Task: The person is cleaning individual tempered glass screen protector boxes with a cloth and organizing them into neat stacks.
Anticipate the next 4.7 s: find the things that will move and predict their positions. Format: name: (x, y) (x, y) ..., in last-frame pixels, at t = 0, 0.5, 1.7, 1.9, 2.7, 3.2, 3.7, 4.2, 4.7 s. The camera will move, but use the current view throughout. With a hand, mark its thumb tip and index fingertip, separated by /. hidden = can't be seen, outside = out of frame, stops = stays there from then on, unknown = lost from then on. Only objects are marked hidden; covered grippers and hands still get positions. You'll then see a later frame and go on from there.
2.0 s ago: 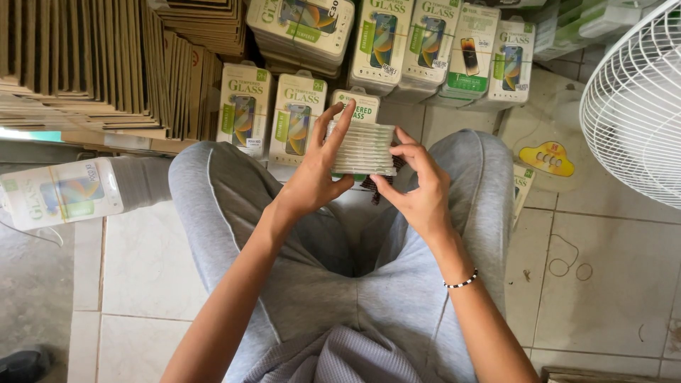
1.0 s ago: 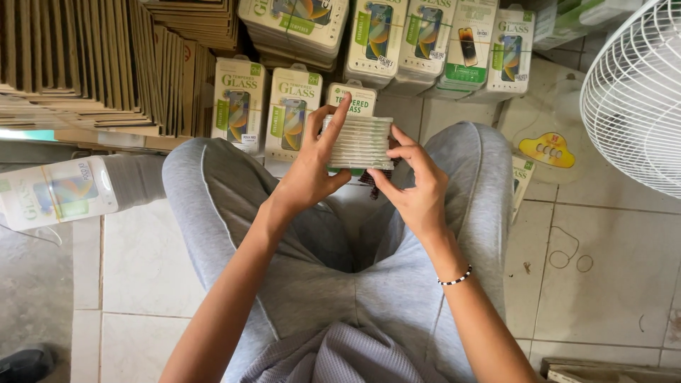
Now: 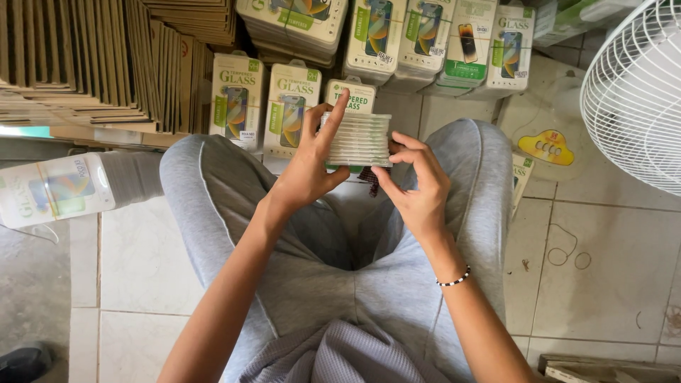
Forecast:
stack of white tempered glass boxes: (358, 139) (357, 139) (358, 137) (357, 137) (357, 138) (358, 140) (359, 140) (354, 128) (319, 116)
pair of white 9H tempered glass boxes: hidden hidden hidden hidden hidden hidden hidden (355, 156) (444, 141)
left hand: (344, 173)/(344, 94) (344, 172)/(345, 91) (346, 172)/(342, 85) (346, 171)/(344, 85) (347, 171)/(342, 85) (347, 174)/(343, 87) (349, 170)/(331, 85) (347, 169)/(333, 79) (313, 146)/(271, 56)
right hand: (377, 166)/(396, 159) (377, 166)/(393, 152) (387, 164)/(393, 141) (384, 163)/(393, 131) (385, 163)/(388, 138) (390, 148)/(397, 117) (384, 160)/(387, 115) (381, 160)/(391, 150) (505, 130)/(515, 122)

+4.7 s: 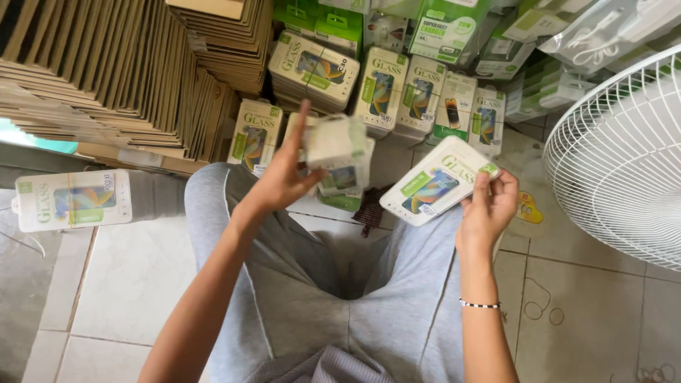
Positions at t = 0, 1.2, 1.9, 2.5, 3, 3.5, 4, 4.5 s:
stack of white tempered glass boxes: (336, 151) (241, 177) (348, 155) (420, 197) (371, 182) (389, 258) (380, 268) (406, 213)
pair of white 9H tempered glass boxes: (438, 181) (344, 157) stops
yellow rubber band: hidden outside (422, 93) hidden hidden (378, 225) (333, 193) (398, 209)
left hand: (327, 176)/(304, 100) (200, 178)/(205, 153) (309, 140)/(306, 98) (389, 195)/(381, 117) (417, 246)/(414, 236) (396, 243)/(338, 216) (359, 188)/(329, 190) (372, 206)/(358, 162)
right hand: (487, 176)/(494, 171) outside (464, 82)/(446, 96) (469, 230)/(546, 113) (398, 256)/(464, 148) (393, 289)/(432, 197) (390, 286)/(407, 206) (418, 217)/(420, 182)

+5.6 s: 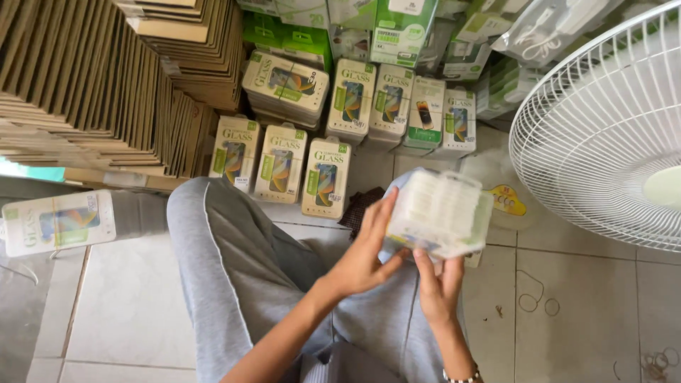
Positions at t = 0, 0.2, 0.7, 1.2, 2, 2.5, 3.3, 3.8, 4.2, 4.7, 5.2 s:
stack of white tempered glass boxes: (438, 215) (333, 177) (247, 173) (342, 179) (320, 182) hidden hidden hidden hidden hidden hidden
pair of white 9H tempered glass boxes: (326, 178) (332, 177) (340, 177) (435, 148) (352, 177) (338, 177) (324, 166) stops
yellow rubber band: (426, 244) (331, 199) (253, 185) (344, 180) hidden hidden hidden hidden hidden hidden hidden
red checkered cloth: (361, 209) (361, 209) (361, 209) (361, 209) (361, 209) (361, 209) (377, 183) (466, 154) (545, 262) (498, 251) (535, 180)
white 9H tempered glass box: (483, 223) (483, 223) (483, 223) (483, 223) (483, 223) (483, 223) (483, 223) (483, 223) (483, 223) (486, 225) (441, 173)
left hand: (404, 254)/(395, 192) (320, 219)/(292, 150) (257, 207)/(232, 166) (337, 192)/(319, 158) (319, 198)/(308, 185) (319, 200)/(313, 193) (344, 210)/(344, 184) (384, 193)/(382, 175) (459, 232)/(453, 225) (464, 242)/(455, 229) (420, 190)/(427, 171)
right hand: (420, 248)/(443, 218) (393, 179)/(375, 158) (351, 184)/(362, 181) (432, 165)/(445, 150) (353, 183)/(357, 172) (341, 182)/(353, 161) (354, 186)/(380, 180) (424, 180)/(438, 174) (542, 266)/(538, 264) (486, 262)/(496, 251) (514, 201)/(516, 174)

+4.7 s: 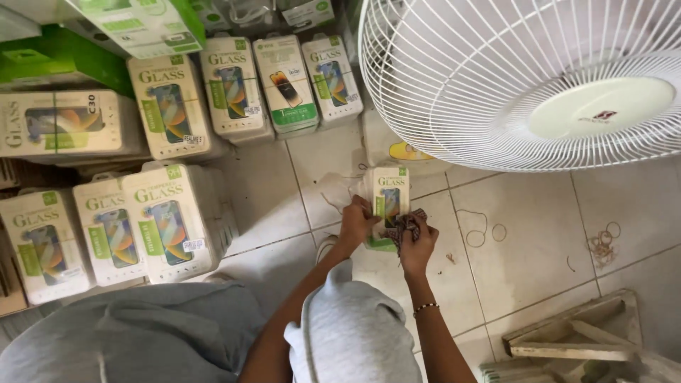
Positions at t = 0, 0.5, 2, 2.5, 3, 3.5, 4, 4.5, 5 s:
red checkered cloth: (406, 227) (362, 194) hidden hidden hidden hidden outside outside hidden
white 9H tempered glass box: (389, 198) (287, 191) outside outside outside (52, 374) outside outside (139, 302)
left hand: (380, 217)/(366, 207) (286, 207)/(290, 176) outside/(42, 170) outside/(9, 212) outside outside/(88, 199) outside/(5, 215) outside/(16, 209) (106, 269)/(54, 193)
right hand: (408, 231)/(413, 215) (380, 195)/(365, 166) outside outside outside outside outside outside (83, 333)/outside

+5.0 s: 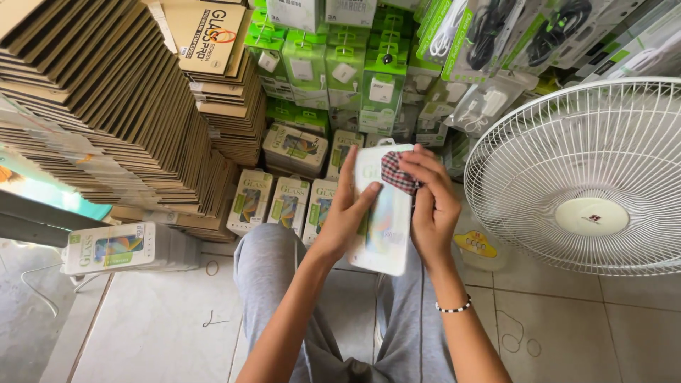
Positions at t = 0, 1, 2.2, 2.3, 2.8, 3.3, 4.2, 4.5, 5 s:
red checkered cloth: (399, 172) (349, 212) (467, 233) (508, 260) (445, 323) (454, 265) (347, 118) (361, 113) (323, 190)
white 9H tempered glass box: (381, 210) (344, 205) (310, 212) stops
green-and-white tempered glass box: hidden hidden hidden (450, 236) (459, 268) (433, 228) (343, 198) (349, 192) (325, 174)
left hand: (377, 190)/(361, 158) (320, 184)/(345, 161) (368, 208)/(374, 194) (407, 228)/(413, 222) (442, 292)/(429, 270) (413, 244)/(410, 241) (319, 187)/(356, 176) (320, 180)/(356, 175) (293, 167)/(348, 156)
right hand: (426, 183)/(403, 165) (346, 250)/(341, 217) (462, 206)/(462, 215) (507, 233)/(504, 241) (451, 302)/(466, 299) (459, 252)/(457, 245) (347, 153)/(341, 116) (370, 148)/(363, 112) (327, 225)/(318, 191)

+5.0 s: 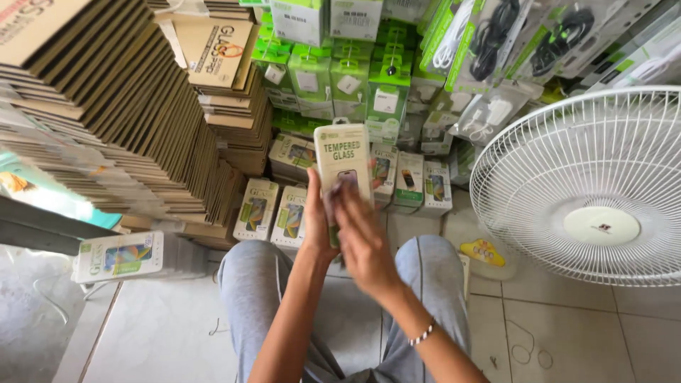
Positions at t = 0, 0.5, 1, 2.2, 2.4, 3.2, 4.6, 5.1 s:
red checkered cloth: (340, 195) (349, 169) (345, 236) (369, 254) (365, 262) (399, 224) (421, 227) (477, 337)
green-and-white tempered glass box: (345, 179) (375, 177) (358, 197) (347, 202) (354, 196) (360, 231) (330, 213) (330, 213)
left hand: (313, 173)/(363, 164) (343, 197)/(367, 188) (335, 192)/(367, 191) (325, 196)/(347, 192) (330, 197)/(341, 192) (336, 211)/(364, 190) (339, 198)/(341, 181) (454, 283)/(448, 274)
right hand: (344, 227)/(336, 195) (359, 201)/(356, 166) (350, 274)/(336, 248) (379, 225)/(379, 214) (385, 237)/(385, 225) (346, 207)/(344, 174) (410, 204)/(412, 204) (477, 305)/(485, 303)

